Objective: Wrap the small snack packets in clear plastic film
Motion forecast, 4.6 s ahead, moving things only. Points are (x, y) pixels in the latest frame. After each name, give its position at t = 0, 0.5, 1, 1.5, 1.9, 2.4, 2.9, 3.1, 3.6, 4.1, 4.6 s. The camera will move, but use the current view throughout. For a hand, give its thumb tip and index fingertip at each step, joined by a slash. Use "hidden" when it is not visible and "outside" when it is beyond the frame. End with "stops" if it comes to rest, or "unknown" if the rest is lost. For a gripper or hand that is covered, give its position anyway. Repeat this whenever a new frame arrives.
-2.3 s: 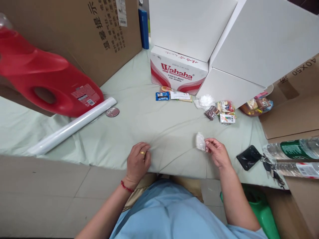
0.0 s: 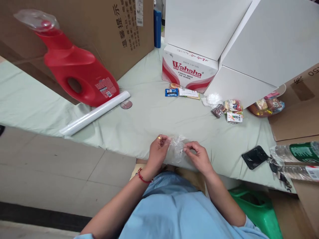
clear plastic film sheet: (176, 149) (185, 155) (188, 146) (184, 143) (184, 141) (183, 143) (184, 140) (185, 139) (184, 137) (186, 136) (187, 141)
amber bowl of snacks: (266, 106) (266, 106) (266, 106) (266, 106) (266, 106) (266, 106) (266, 106) (267, 105) (265, 108) (265, 117) (261, 115)
left hand: (170, 139)/(169, 142) (163, 137)/(162, 133) (167, 144)/(171, 149) (163, 149)/(165, 148) (165, 146)/(158, 151) (161, 142)/(166, 133) (169, 136)/(170, 127) stops
right hand: (184, 149)/(184, 147) (205, 132)/(206, 133) (205, 127)/(205, 129) (233, 123)/(233, 125) (206, 132)/(203, 129) (195, 141)/(194, 132) (240, 121)/(241, 117) (253, 116)/(261, 110) (258, 117)/(261, 115) (255, 128)/(259, 128) (238, 128)/(238, 125)

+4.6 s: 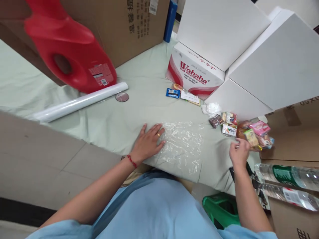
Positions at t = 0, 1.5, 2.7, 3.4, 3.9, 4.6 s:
clear plastic film sheet: (180, 147) (175, 135) (174, 135) stops
green-edged cracker packet: (194, 103) (194, 103) (194, 103) (200, 110) (174, 134) (167, 131)
left hand: (164, 141)/(166, 130) (158, 138)/(161, 126) (158, 138)/(161, 125) (159, 138)/(160, 123) stops
right hand: (231, 142)/(232, 138) (194, 110)/(194, 104) (189, 111)/(188, 105) (203, 108)/(200, 112) (175, 127)/(174, 124) (170, 137)/(169, 126)

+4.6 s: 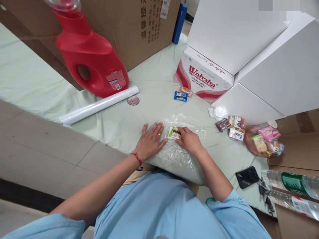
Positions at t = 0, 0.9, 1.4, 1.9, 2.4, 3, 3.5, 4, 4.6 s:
clear plastic film sheet: (181, 141) (182, 143) (181, 143) (180, 141) (184, 133) (181, 131) (182, 132) stops
green-edged cracker packet: (175, 134) (176, 136) (175, 137) (183, 138) stops
left hand: (167, 139)/(166, 126) (166, 140)/(166, 126) (164, 137)/(164, 125) (151, 155)/(157, 147) (159, 154)/(166, 139) (153, 122)/(153, 117) (184, 144)/(187, 136) stops
right hand: (177, 140)/(177, 130) (179, 141)/(178, 132) (177, 143)/(177, 130) (187, 171)/(187, 161) (198, 146)/(193, 146) (196, 136)/(195, 138) (199, 136)/(198, 138) (174, 117)/(173, 117) (186, 124)/(188, 117)

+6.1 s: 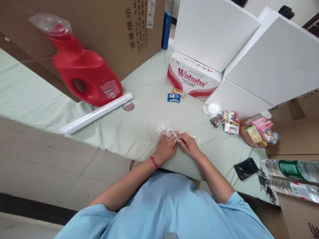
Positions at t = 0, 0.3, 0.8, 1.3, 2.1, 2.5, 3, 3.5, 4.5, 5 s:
clear plastic film sheet: (176, 135) (179, 136) (180, 137) (187, 138) (178, 134) (171, 131) (171, 132) (175, 134) (204, 148) (226, 134)
white snack packet: hidden hidden hidden hidden hidden hidden hidden hidden (204, 148) (226, 134)
green-edged cracker packet: (176, 137) (175, 136) (175, 136) (179, 134) (176, 134) (172, 131) (170, 132) (171, 133) (189, 143) hidden
left hand: (176, 143)/(181, 137) (165, 138)/(171, 139) (164, 131)/(161, 131) (182, 142)/(181, 136) (179, 146)/(183, 136) (173, 148)/(181, 139) (159, 144)/(164, 142) (155, 146)/(159, 145) (179, 148)/(179, 145) (153, 146)/(156, 143)
right hand: (178, 140)/(177, 141) (177, 141)/(173, 139) (175, 146)/(169, 138) (179, 146)/(173, 143) (186, 131)/(187, 132) (177, 132)/(175, 131) (164, 135)/(174, 132) (168, 137)/(173, 130) (200, 144)/(199, 139) (224, 131)/(226, 126)

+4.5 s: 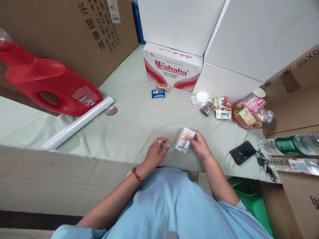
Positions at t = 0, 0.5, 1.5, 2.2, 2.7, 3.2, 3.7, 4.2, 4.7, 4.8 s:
clear plastic film sheet: (184, 140) (213, 121) (207, 126) stops
white snack packet: (184, 140) (213, 121) (207, 126) stops
folded clear plastic film piece: (193, 100) (193, 100) (193, 100) (193, 100) (193, 100) (174, 127) (172, 146) (163, 144) stops
crumpled wad of plastic film: (202, 97) (202, 97) (202, 97) (204, 93) (193, 95) (191, 99) stops
left hand: (168, 145)/(168, 141) (142, 147)/(145, 143) (142, 149)/(146, 145) (141, 148)/(145, 145) (141, 148)/(145, 145) (141, 148)/(146, 146) (173, 147)/(171, 144) (167, 146)/(165, 148) (168, 150)/(167, 148) (165, 146)/(165, 148)
right hand: (188, 137)/(189, 131) (216, 119)/(218, 113) unknown

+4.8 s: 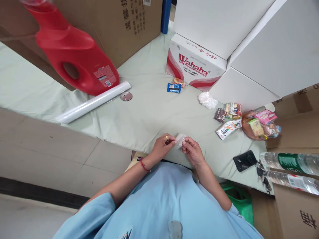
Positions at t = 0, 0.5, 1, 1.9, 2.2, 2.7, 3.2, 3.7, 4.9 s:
folded clear plastic film piece: (180, 140) (176, 132) (175, 135) (182, 139) (184, 140) (179, 136) (181, 134) (180, 137) (177, 142)
left hand: (177, 141)/(176, 143) (165, 130)/(162, 133) (169, 132)/(166, 135) (174, 148)/(172, 146) (180, 153)/(179, 148) (177, 144)/(177, 146) (170, 138)/(166, 140) (170, 133)/(166, 127) (168, 132)/(165, 135)
right hand: (183, 142)/(184, 144) (189, 139)/(190, 141) (183, 137)/(183, 137) (186, 138)/(189, 139) (186, 138)/(188, 139) (185, 138)/(183, 138) (191, 142)/(192, 141) (192, 144)/(193, 143) (188, 136)/(187, 139)

